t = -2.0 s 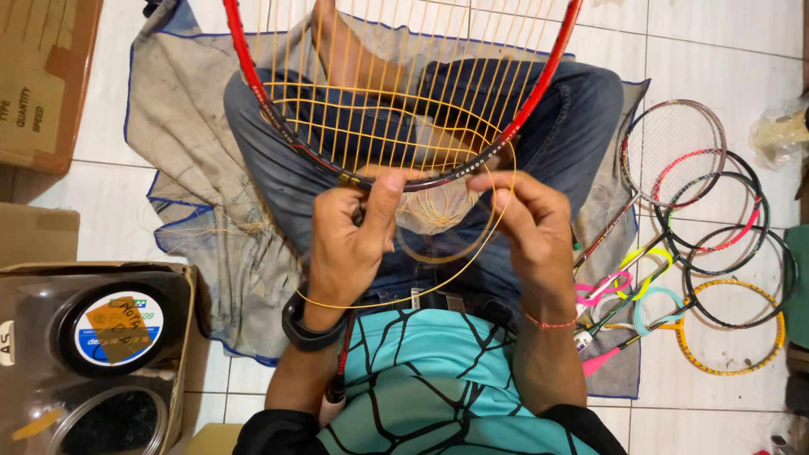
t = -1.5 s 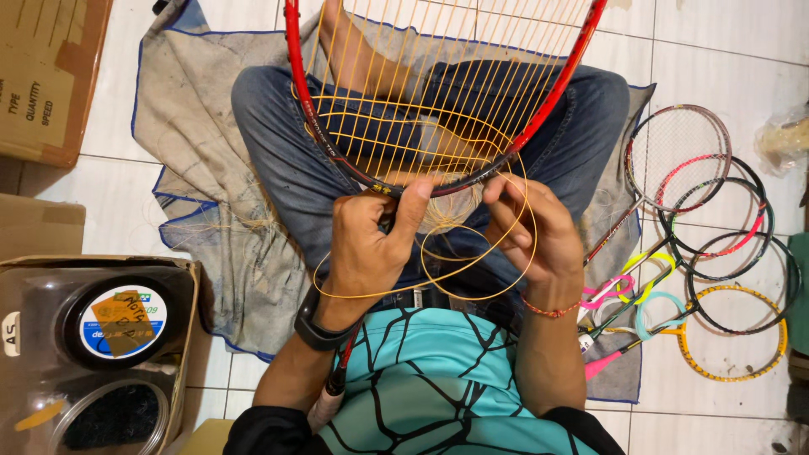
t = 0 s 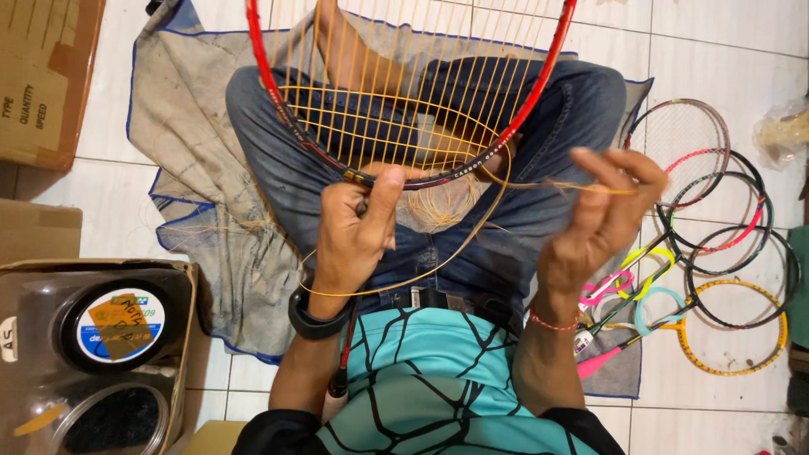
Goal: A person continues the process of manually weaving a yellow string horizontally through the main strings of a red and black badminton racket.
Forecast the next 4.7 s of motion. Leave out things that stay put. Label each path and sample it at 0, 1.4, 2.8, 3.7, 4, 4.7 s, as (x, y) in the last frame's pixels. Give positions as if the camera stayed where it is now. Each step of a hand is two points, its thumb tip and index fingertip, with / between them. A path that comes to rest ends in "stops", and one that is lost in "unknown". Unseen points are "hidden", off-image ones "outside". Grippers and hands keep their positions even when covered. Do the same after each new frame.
red and black badminton racket: (404, 82) (438, 86) (373, 76) (427, 110) stops
yellow racket string: (531, 186) (521, 240) (516, 160) (493, 210) (482, 212) (486, 216)
left hand: (397, 178)/(423, 183) (432, 180)/(449, 184) (405, 175)/(427, 177) (436, 210)/(459, 211) (435, 210)/(453, 221) (437, 214)/(459, 218)
right hand: (588, 199)/(570, 174) (612, 311)/(578, 312) (562, 179)/(540, 179) (478, 231)/(473, 223) (484, 224)/(481, 228) (496, 230)/(496, 241)

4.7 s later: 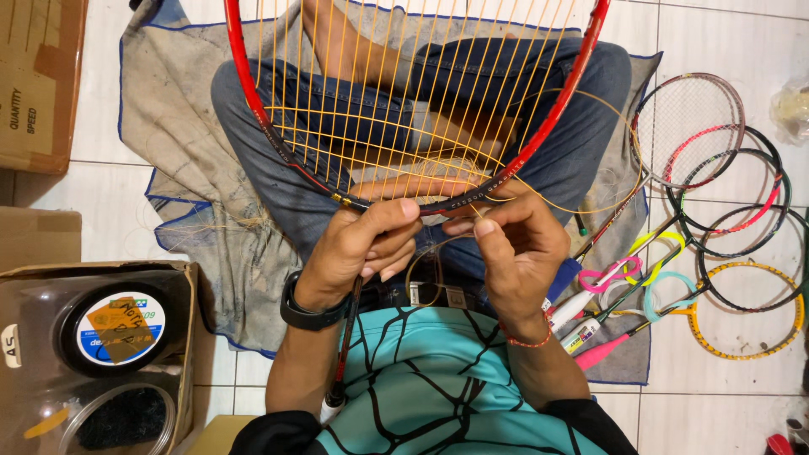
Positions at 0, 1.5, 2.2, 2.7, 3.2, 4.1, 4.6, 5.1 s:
red and black badminton racket: (407, 101) (402, 106) (388, 106) (419, 98) (401, 94) (430, 109) (448, 104) (446, 102)
yellow racket string: (478, 212) (452, 203) (447, 203) (450, 187) (466, 198) (444, 194) (461, 194) (456, 196)
left hand: (422, 214)/(447, 217) (424, 216)/(449, 202) (422, 210)/(446, 181) (434, 207)/(443, 207) (395, 164)/(344, 128) (433, 215)/(440, 210) (456, 215)/(463, 211) (452, 217)/(458, 215)
right hand: (488, 228)/(490, 238) (468, 213)/(463, 219) (464, 206)/(458, 212) (459, 189)/(458, 180) (500, 237)/(496, 228) (447, 237)/(444, 234) (474, 214)/(471, 196) (457, 207)/(458, 191)

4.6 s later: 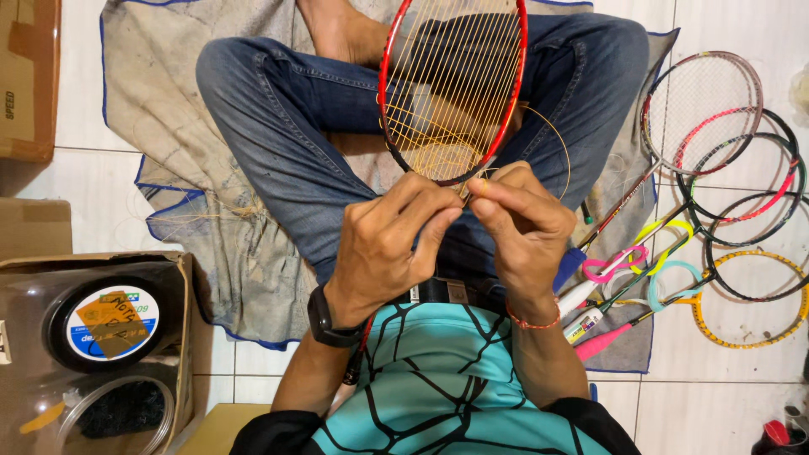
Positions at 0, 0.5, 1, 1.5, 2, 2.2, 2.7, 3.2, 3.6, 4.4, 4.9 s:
yellow racket string: (465, 190) (459, 191) (474, 186) (463, 188) (469, 176) (451, 185) (459, 215) (468, 209) (463, 209) stops
left hand: (459, 213)/(467, 208) (455, 216)/(462, 213) (461, 220)/(462, 218) (464, 221)/(458, 215) (463, 214)/(463, 212) (448, 201)/(446, 202) (453, 223)/(458, 221) (465, 218)/(467, 209) (461, 219)/(457, 217) (456, 216)/(451, 221) (453, 213)/(450, 219)
right hand: (479, 210)/(476, 190) (460, 202)/(462, 185) (485, 213)/(479, 193) (465, 212)/(465, 196) (470, 200)/(470, 181) (452, 201)/(451, 190) (459, 229)/(458, 226) (472, 218)/(472, 215) (470, 212)/(466, 210) (473, 200)/(467, 197) (462, 197)/(460, 199)

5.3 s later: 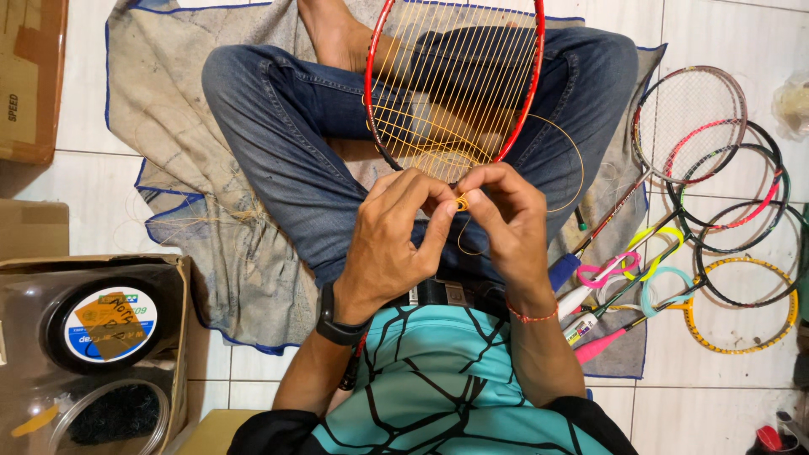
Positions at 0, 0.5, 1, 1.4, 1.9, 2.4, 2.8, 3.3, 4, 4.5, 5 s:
red and black badminton racket: (451, 86) (450, 85) (443, 87) (440, 87) (441, 86) (435, 86) (430, 86) (431, 87) (456, 89) (435, 87) (432, 86)
right hand: (470, 198)/(465, 194) (472, 200)/(474, 190) (459, 210)/(461, 202) (464, 216)/(472, 210) (473, 200)/(470, 198) (460, 216)/(467, 207) (455, 209)/(462, 202) (467, 211)/(464, 209) (482, 197)/(479, 192) (472, 200)/(471, 194) (468, 204)/(467, 196)

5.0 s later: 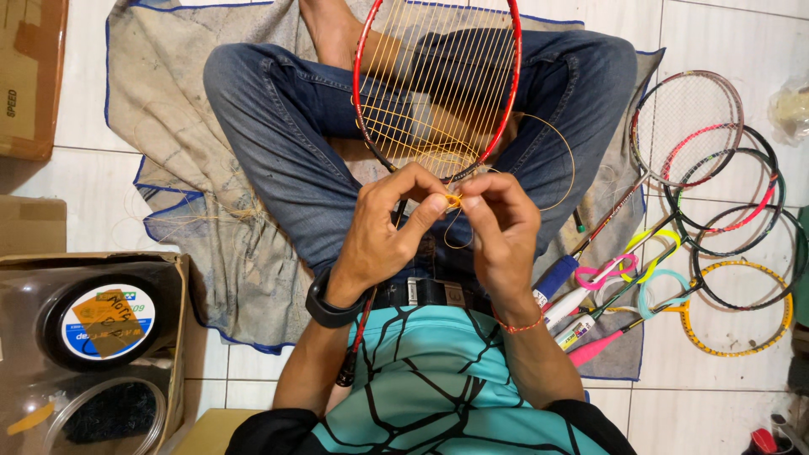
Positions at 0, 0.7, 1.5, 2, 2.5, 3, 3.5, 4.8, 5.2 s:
red and black badminton racket: (435, 86) (429, 88) (445, 92) (451, 92) (456, 91) (468, 92) (460, 94) stops
yellow racket string: (453, 201) (448, 220) (462, 212) (461, 212) (467, 205) (474, 191) (475, 193) (481, 201) (475, 201)
left hand: (448, 203)/(450, 209) (446, 223)/(448, 234) (460, 219)/(457, 217) (462, 224)/(457, 226) (460, 216)/(472, 208) (453, 215)/(466, 213) (452, 222)/(468, 217) (458, 247)/(473, 236) (454, 251)/(465, 246)
right hand: (468, 204)/(468, 196) (455, 228)/(454, 225) (465, 218)/(470, 219) (469, 222)/(473, 218) (469, 220)/(479, 204) (463, 216)/(468, 210) (460, 222)/(464, 217) (475, 242)/(477, 234) (471, 250)/(473, 238)

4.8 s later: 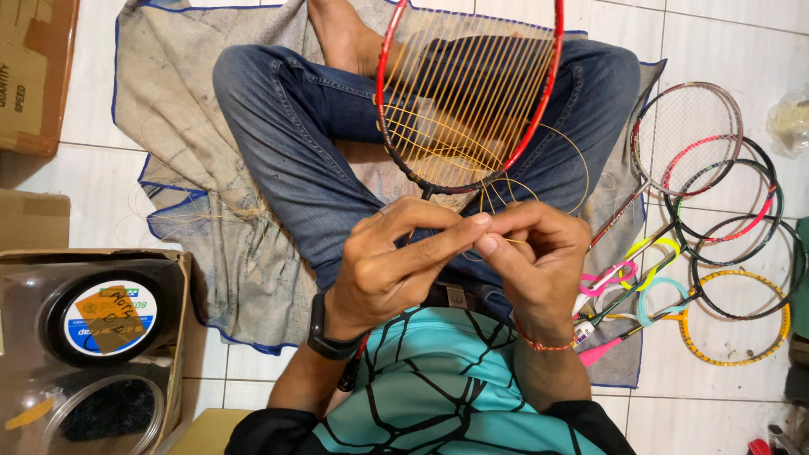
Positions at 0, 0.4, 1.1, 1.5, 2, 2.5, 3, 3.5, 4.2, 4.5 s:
red and black badminton racket: (468, 96) (470, 98) (471, 98) (467, 99) (469, 101) (477, 102) (485, 104) (478, 100) (462, 126) (462, 125)
yellow racket string: (490, 202) (486, 202) (482, 202) (478, 203) (484, 204) (474, 235) (461, 236) (479, 201) (487, 205) (485, 191)
left hand: (469, 247)/(484, 236) (465, 250)/(477, 245) (454, 253)/(465, 238) (448, 243)/(459, 237) (467, 248)/(477, 240) (455, 238)/(465, 236) (445, 228)/(461, 233) (458, 227)/(476, 227) (471, 229)/(487, 221) (475, 231)/(485, 220)
right hand: (483, 243)/(485, 236) (479, 251)/(482, 240) (469, 254)/(469, 241) (475, 246)/(468, 237) (487, 247)/(489, 236) (481, 248)/(473, 237) (476, 243)/(461, 236) (486, 239)/(480, 231) (504, 247)/(511, 242) (500, 233)/(502, 231)

